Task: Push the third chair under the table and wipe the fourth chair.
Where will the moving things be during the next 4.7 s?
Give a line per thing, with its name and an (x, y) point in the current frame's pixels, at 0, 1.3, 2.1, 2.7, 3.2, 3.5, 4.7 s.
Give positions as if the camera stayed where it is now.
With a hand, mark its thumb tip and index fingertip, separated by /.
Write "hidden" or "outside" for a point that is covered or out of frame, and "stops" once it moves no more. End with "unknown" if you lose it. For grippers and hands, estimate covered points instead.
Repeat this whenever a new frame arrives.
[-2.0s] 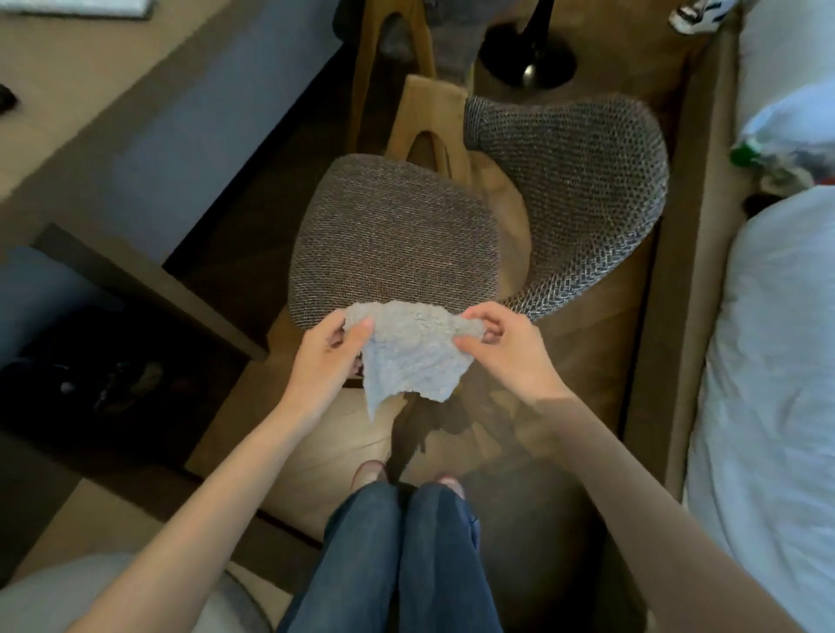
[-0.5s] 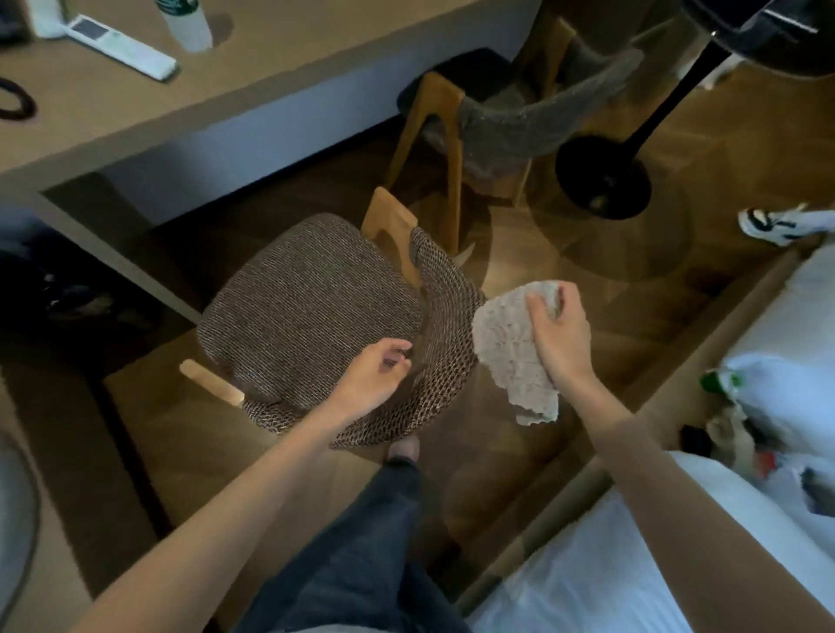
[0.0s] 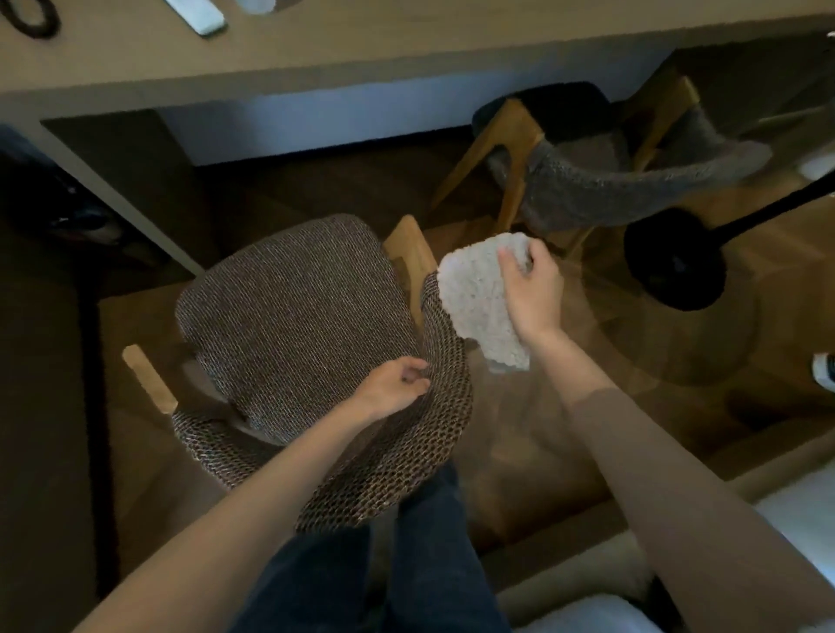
small grey cleaning cloth: (483, 298) (434, 299) (457, 385) (440, 468) (388, 505) (328, 521) (116, 364)
left hand: (429, 380)/(429, 365) (438, 381)/(432, 373) (384, 505)/(362, 460) (325, 514)/(302, 482) (255, 560)/(229, 528) (177, 568)/(167, 535) (75, 404)/(79, 376)
right hand: (504, 247)/(505, 247) (438, 304)/(430, 274) (453, 373)/(456, 361) (445, 481)/(414, 449) (379, 524)/(338, 502) (279, 542)/(251, 500) (102, 345)/(107, 319)

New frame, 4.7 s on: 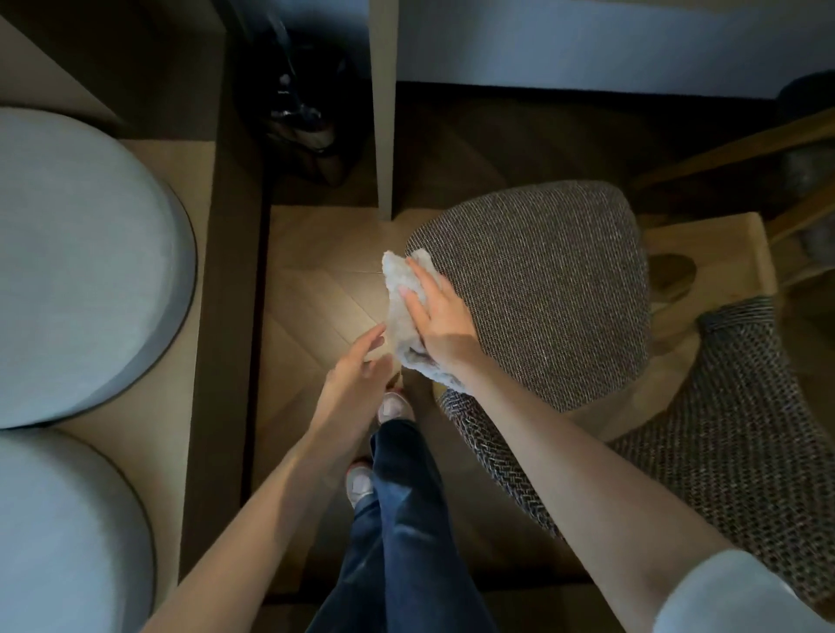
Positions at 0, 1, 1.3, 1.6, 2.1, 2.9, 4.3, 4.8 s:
small grey cleaning cloth: (410, 313) (451, 376) (496, 458) (587, 545) outside outside outside outside
woven grey chair with wooden arms: (581, 346) (581, 346) (581, 346) (581, 346) (589, 367) (575, 359) (619, 292) (626, 176)
left hand: (384, 355)/(382, 320) (446, 365)/(424, 315) (489, 450)/(470, 399) (575, 530)/(563, 474) outside/(789, 564) (696, 584)/(692, 525) (776, 503)/(687, 417) (790, 273)/(712, 230)
right hand: (406, 289)/(405, 257) (456, 360)/(448, 319) (497, 445)/(484, 399) (579, 511)/(558, 472) outside/(801, 540) (787, 559)/(764, 504) (782, 479)/(786, 434) (813, 260)/(792, 234)

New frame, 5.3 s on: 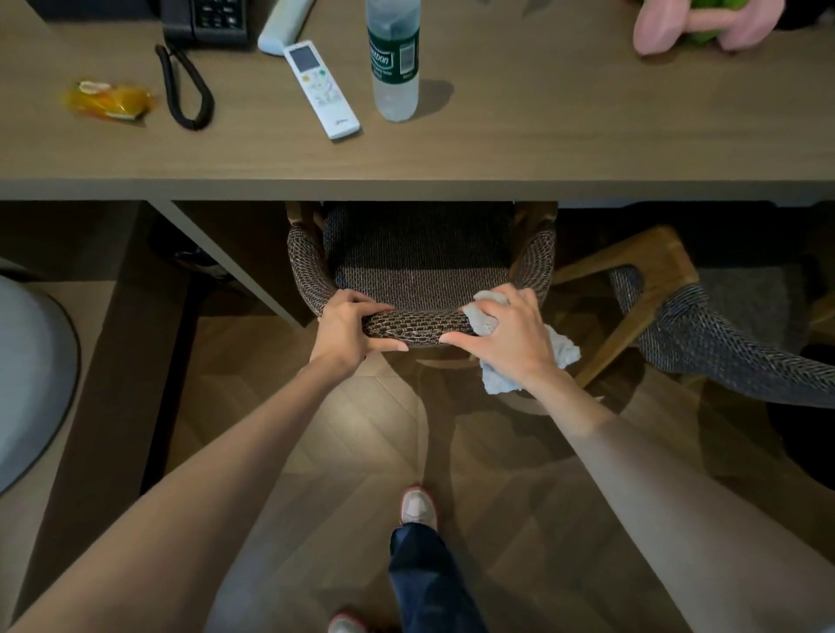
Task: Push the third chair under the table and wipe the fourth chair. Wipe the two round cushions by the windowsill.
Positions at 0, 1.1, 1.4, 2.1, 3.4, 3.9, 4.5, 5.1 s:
small grey cleaning cloth: (514, 342) (612, 526) outside outside outside outside outside outside
woven grey chair with wooden arms: (724, 307) (724, 307) (724, 307) (724, 307) (692, 300) (643, 272) (655, 258) (595, 218)
left hand: (403, 347)/(389, 306) (475, 428)/(480, 374) (665, 493)/(680, 437) outside outside (834, 292)/(792, 268) outside outside
right hand: (443, 332)/(470, 305) (565, 452)/(578, 418) (767, 545)/(779, 497) outside outside outside outside outside

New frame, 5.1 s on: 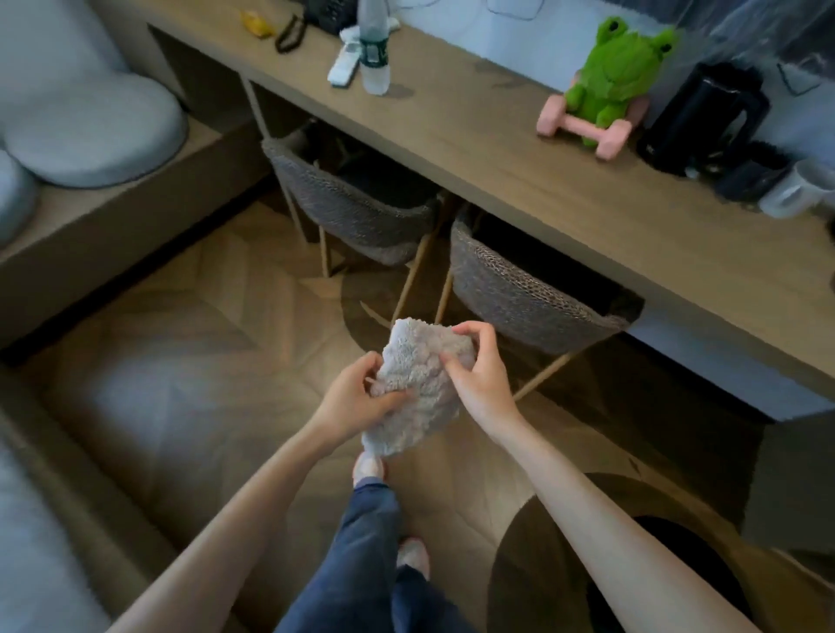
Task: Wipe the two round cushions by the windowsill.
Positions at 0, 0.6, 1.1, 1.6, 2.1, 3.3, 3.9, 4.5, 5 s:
small grey cleaning cloth: (415, 381) (49, 318) outside (8, 99) (28, 82) (96, 121) (104, 133) (72, 130) (76, 144)
left hand: (409, 394)/(393, 381) (28, 305)/(46, 301) outside outside outside (34, 88)/(39, 81) (69, 128)/(79, 140) (53, 128)/(56, 124) (34, 132)/(39, 126)
right hand: (442, 353)/(452, 331) (61, 257)/(69, 245) outside outside/(7, 56) (61, 56)/(64, 55) (115, 81)/(109, 78) (144, 110)/(142, 114) (59, 108)/(65, 111) (67, 144)/(61, 133)

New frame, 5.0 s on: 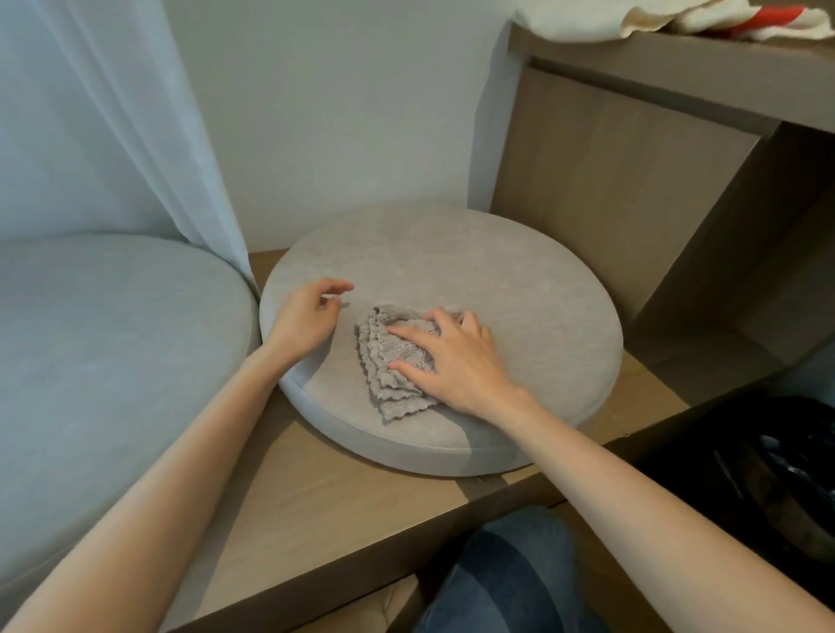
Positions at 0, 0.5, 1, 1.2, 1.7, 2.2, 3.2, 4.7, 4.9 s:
small grey cleaning cloth: (407, 358) (496, 306) (494, 278) (478, 217) (475, 247) (457, 206) (543, 282) (480, 217) (462, 227)
left hand: (336, 295)/(350, 282) (416, 272)/(424, 258) (427, 259)/(428, 247) (422, 256)/(424, 247) (418, 254)/(423, 248) (418, 255)/(421, 244) (417, 254)/(419, 245) (402, 255)/(403, 242) (400, 254)/(401, 241)
right hand: (391, 357)/(389, 320) (480, 292)/(485, 267) (487, 237)/(495, 229) (467, 193)/(474, 177) (470, 237)/(474, 228) (451, 191)/(453, 176) (551, 277)/(559, 261) (468, 202)/(475, 183) (428, 218)/(439, 203)

